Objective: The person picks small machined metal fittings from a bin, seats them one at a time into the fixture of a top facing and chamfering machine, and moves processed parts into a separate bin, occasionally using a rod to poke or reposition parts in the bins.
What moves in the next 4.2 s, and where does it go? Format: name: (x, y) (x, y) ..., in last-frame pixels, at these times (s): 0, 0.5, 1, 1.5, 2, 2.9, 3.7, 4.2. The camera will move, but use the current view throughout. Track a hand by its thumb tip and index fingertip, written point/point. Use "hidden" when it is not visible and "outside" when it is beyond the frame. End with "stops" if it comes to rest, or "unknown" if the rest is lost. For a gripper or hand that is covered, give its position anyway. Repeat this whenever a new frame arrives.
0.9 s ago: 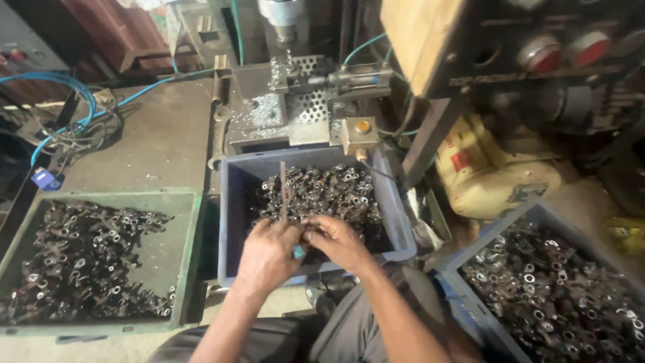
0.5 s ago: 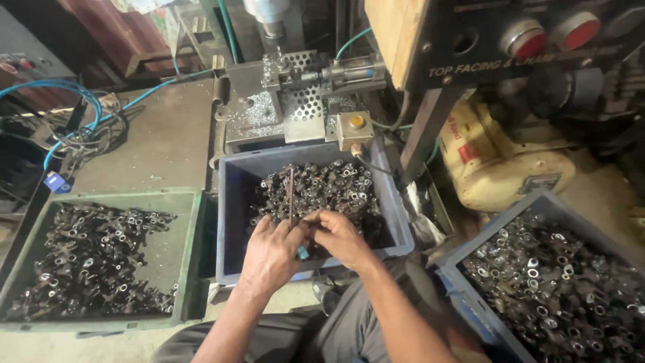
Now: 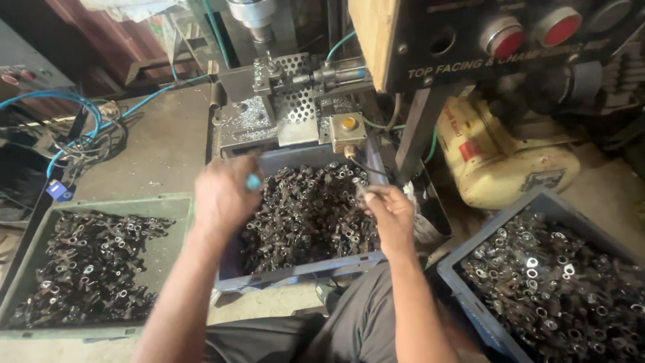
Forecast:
thin metal file with blue handle: (254, 167) (242, 87) (243, 82) (238, 79) (260, 190) (253, 180) (253, 177) (165, 226)
small metal fitting with ring end: (363, 192) (362, 190) (360, 192) (358, 191) (350, 190) (297, 86) (279, 81) (279, 81)
left hand: (253, 178)/(258, 156) (244, 103)/(246, 105) (246, 101)/(244, 103) (256, 98)/(256, 87) (252, 202)/(253, 192) (254, 197)/(254, 187) (251, 193)/(250, 183) (172, 233)/(170, 217)
right hand: (367, 197)/(367, 190) (366, 199)/(367, 191) (363, 202)/(364, 194) (363, 204)/(364, 195) (363, 196)/(361, 187) (311, 77)/(313, 77) (342, 163)/(354, 147) (321, 205)/(329, 187)

